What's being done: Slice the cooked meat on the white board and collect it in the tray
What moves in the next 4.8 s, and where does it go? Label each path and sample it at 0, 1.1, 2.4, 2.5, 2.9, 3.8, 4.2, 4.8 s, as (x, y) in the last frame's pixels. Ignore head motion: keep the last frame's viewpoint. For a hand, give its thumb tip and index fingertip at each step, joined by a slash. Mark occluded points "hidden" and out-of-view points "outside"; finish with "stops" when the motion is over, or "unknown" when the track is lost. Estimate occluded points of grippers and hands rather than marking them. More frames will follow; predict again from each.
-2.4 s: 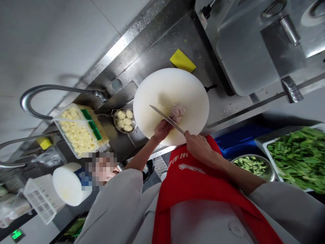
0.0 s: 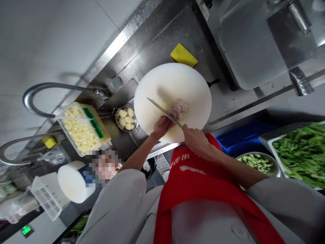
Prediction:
steel kitchen knife: (167, 113) (160, 106) (164, 113) (170, 119) (177, 124) (165, 115) (175, 125) (160, 107)
right hand: (188, 133)/(185, 131) (178, 122)/(175, 121) (188, 133)/(185, 131) (191, 139)/(188, 139) (194, 140)/(191, 140) (187, 135)/(184, 133) (193, 142)/(189, 142) (177, 123)/(175, 121)

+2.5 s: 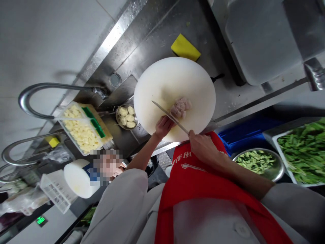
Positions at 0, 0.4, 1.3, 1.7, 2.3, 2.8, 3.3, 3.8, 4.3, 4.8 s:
steel kitchen knife: (172, 118) (179, 123) (166, 114) (177, 124) (161, 105) (171, 118) (171, 117) (161, 104) (170, 117) (162, 107)
right hand: (194, 139)/(191, 138) (197, 140)/(193, 139) (189, 135)/(186, 132) (196, 142)/(192, 141) (179, 122)/(176, 119) (191, 140)/(187, 138) (193, 141)/(189, 139) (179, 124)/(177, 119) (192, 142)/(188, 140) (179, 124)/(177, 119)

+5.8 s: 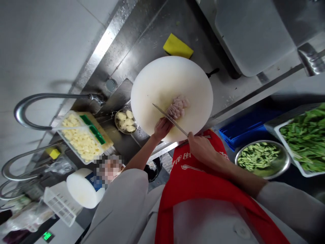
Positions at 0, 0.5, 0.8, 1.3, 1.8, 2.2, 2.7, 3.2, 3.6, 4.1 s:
steel kitchen knife: (172, 121) (156, 106) (172, 122) (181, 130) (169, 120) (178, 129) (156, 105) (171, 123) (175, 128) (156, 110)
right hand: (196, 143)/(192, 141) (177, 122)/(174, 120) (196, 143)/(193, 142) (199, 147)/(196, 147) (193, 141)/(190, 140) (200, 148)/(195, 148) (173, 120)/(172, 119) (192, 144)/(189, 144) (194, 146)/(190, 145) (177, 127)/(174, 126)

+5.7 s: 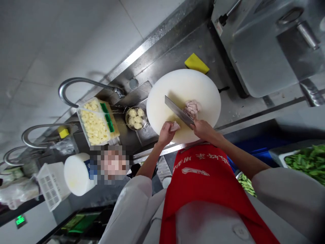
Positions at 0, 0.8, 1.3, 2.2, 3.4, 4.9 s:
steel kitchen knife: (180, 113) (179, 119) (178, 121) (181, 126) (180, 125) (171, 120)
right hand: (192, 125)/(193, 124) (194, 130)/(194, 124) (197, 136)/(196, 134) (201, 142)/(200, 141) (202, 143)/(199, 142) (191, 133)/(189, 133)

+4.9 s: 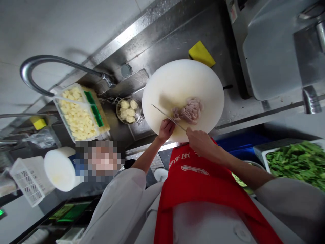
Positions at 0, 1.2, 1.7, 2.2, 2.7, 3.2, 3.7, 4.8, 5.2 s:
steel kitchen knife: (171, 119) (178, 114) (178, 120) (175, 126) (171, 122) (164, 111) (175, 126) (169, 122) (165, 119)
right hand: (191, 135)/(189, 134) (192, 128)/(193, 126) (194, 134)/(195, 132) (195, 142)/(193, 141) (193, 141)/(191, 138) (179, 124)/(180, 123) (195, 141)/(192, 141) (195, 142)/(192, 140) (186, 136)/(184, 134)

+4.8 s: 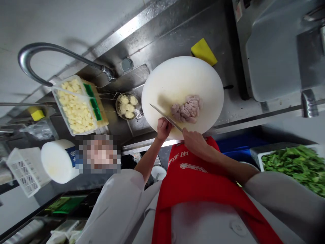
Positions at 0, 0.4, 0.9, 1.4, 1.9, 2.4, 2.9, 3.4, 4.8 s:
steel kitchen knife: (168, 119) (164, 115) (167, 117) (176, 127) (171, 123) (166, 112) (168, 121) (162, 114) (161, 114)
right hand: (193, 140)/(189, 138) (184, 133)/(182, 132) (187, 134)/(185, 132) (193, 142)/(191, 142) (194, 143)/(190, 142) (182, 129)/(179, 127) (190, 143)/(186, 141) (179, 129)/(177, 128) (180, 133)/(177, 131)

